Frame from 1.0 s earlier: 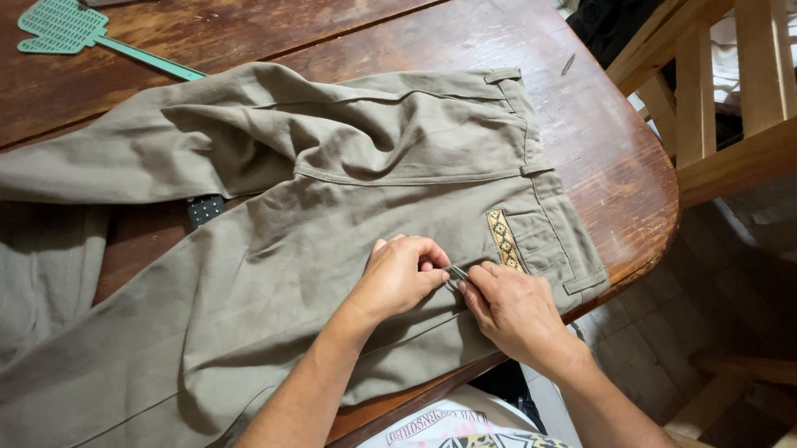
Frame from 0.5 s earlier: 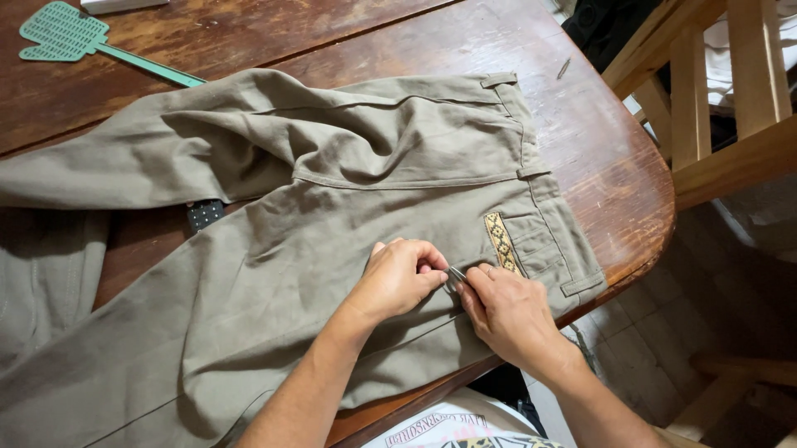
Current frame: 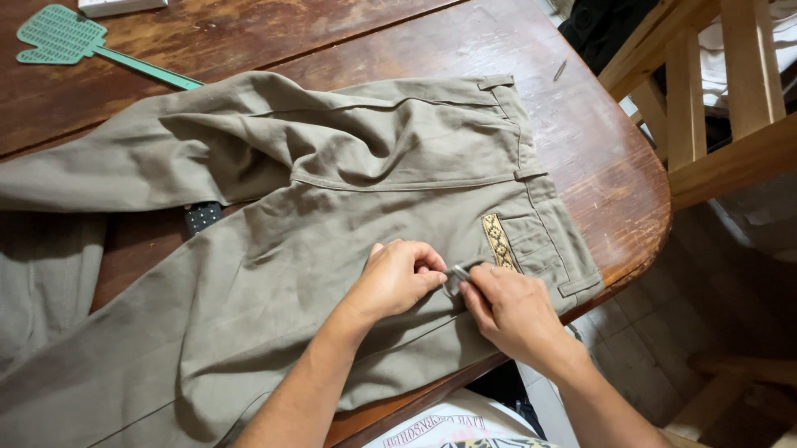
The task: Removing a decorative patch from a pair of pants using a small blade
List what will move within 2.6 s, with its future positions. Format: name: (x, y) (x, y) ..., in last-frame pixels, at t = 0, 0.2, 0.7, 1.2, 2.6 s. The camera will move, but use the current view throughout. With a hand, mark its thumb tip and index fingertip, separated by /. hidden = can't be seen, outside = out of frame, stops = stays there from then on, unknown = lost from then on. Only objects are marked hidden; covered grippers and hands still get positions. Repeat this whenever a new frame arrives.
small metal blade (thread snips): (460, 274) (457, 277) (455, 279) (492, 264) (488, 265)
left hand: (440, 281)/(443, 278) (441, 281)/(442, 277) (440, 281)/(443, 278) (472, 272)/(465, 263) (478, 267)/(470, 263)
right hand: (463, 290)/(478, 296) (459, 293)/(477, 300) (459, 296)/(477, 302) (489, 277)/(509, 289) (490, 277)/(507, 291)

